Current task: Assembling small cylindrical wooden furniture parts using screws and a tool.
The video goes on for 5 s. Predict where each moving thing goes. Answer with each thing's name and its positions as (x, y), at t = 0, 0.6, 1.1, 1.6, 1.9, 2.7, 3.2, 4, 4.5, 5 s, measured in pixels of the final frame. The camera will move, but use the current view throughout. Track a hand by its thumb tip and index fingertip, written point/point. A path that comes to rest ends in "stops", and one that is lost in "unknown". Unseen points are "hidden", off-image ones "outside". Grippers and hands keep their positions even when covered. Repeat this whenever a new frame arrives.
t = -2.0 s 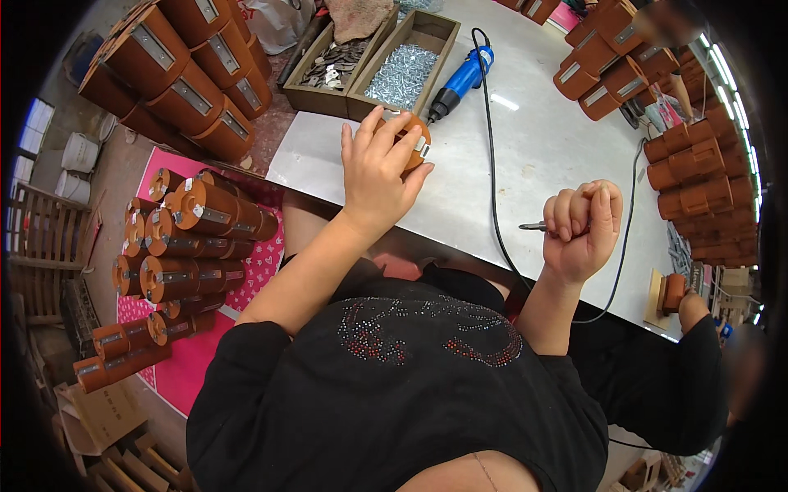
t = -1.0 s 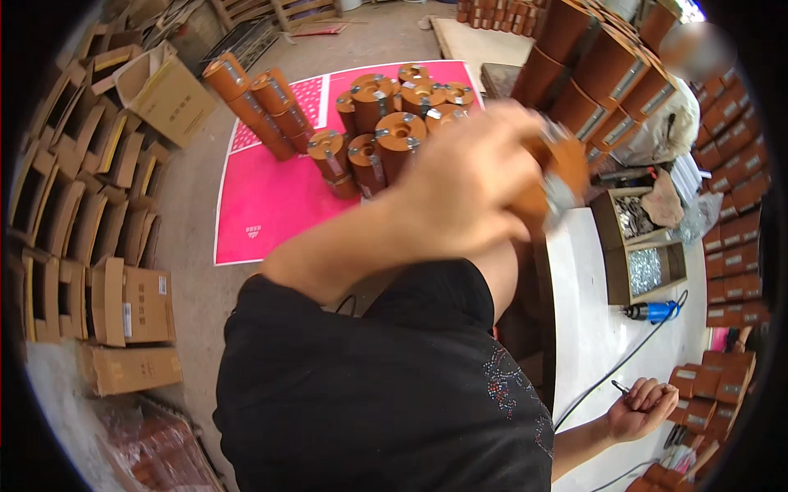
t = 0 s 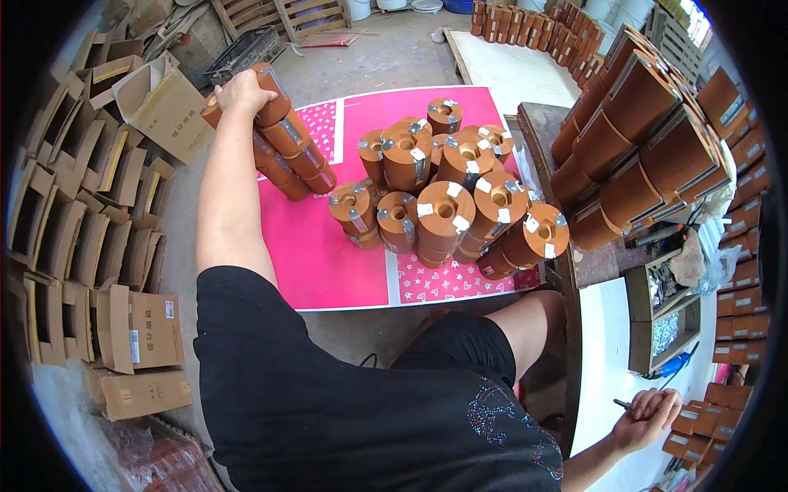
brown wooden cylinder with metal brackets: (721, 101) (721, 101) (721, 101) (724, 106) (707, 88) hidden (615, 414) (613, 422) (616, 424) (619, 429)
slim metal hand tool: (625, 405) (625, 403) (633, 419) hidden hidden hidden outside (629, 449) hidden hidden
left hand: (273, 94)/(255, 83) (269, 99)/(251, 81) outside unknown
right hand: (673, 397)/(663, 396) (674, 395)/(664, 394) (668, 415)/(669, 409) unknown

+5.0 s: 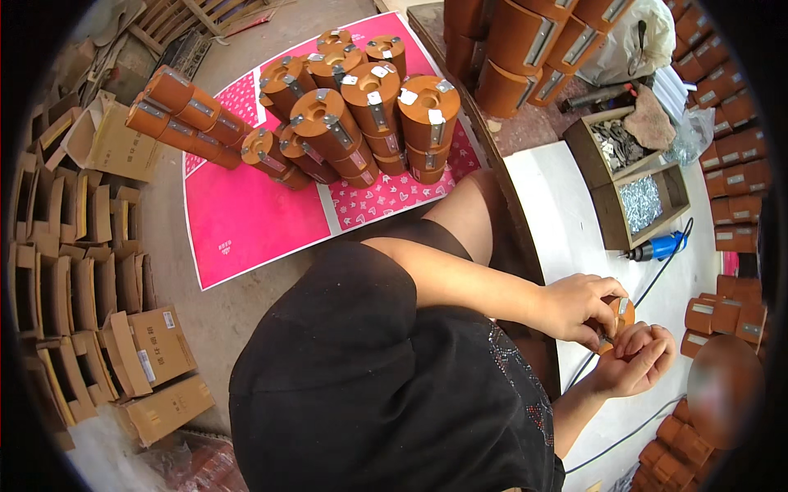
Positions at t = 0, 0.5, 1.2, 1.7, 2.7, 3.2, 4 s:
brown wooden cylinder with metal brackets: (611, 323) (602, 314) (609, 309) (609, 293) (600, 291) (600, 297) (604, 279)
left hand: (593, 346)/(605, 333) (585, 339)/(603, 325) (590, 319)/(611, 313) (601, 323)/(613, 298) (600, 318)/(614, 297) (602, 319)/(615, 300) (582, 318)/(610, 298)
right hand: (660, 340)/(656, 331) (651, 325)/(648, 323) (673, 385)/(676, 381) (679, 336)/(674, 331) (653, 284)/(657, 272) (671, 295)/(666, 286) (682, 347)/(694, 329)

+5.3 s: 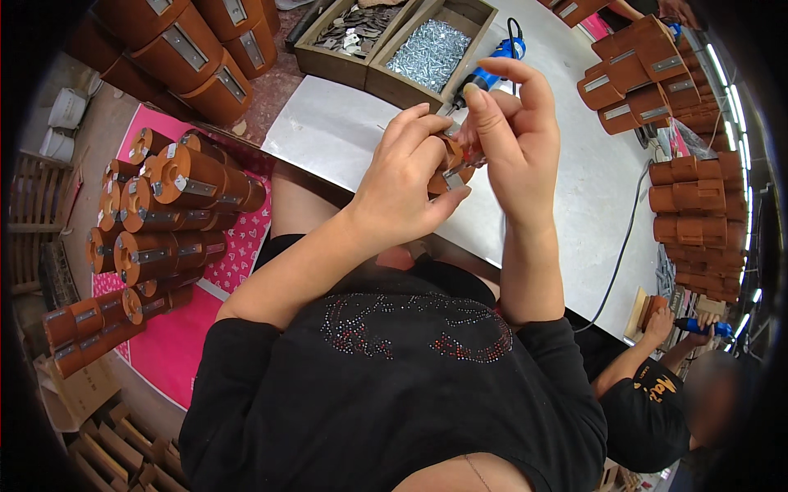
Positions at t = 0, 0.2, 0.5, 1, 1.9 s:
slim metal hand tool: (465, 165) (451, 168) (446, 161) hidden hidden
left hand: (455, 189)/(448, 159) (455, 190)/(451, 156) (454, 190)/(448, 159) (451, 191)/(460, 141) (445, 188)/(453, 150)
right hand: (469, 96)/(477, 67) (455, 99)/(458, 87) (519, 111)/(487, 115) (493, 128)/(483, 119) (423, 117)/(412, 114)

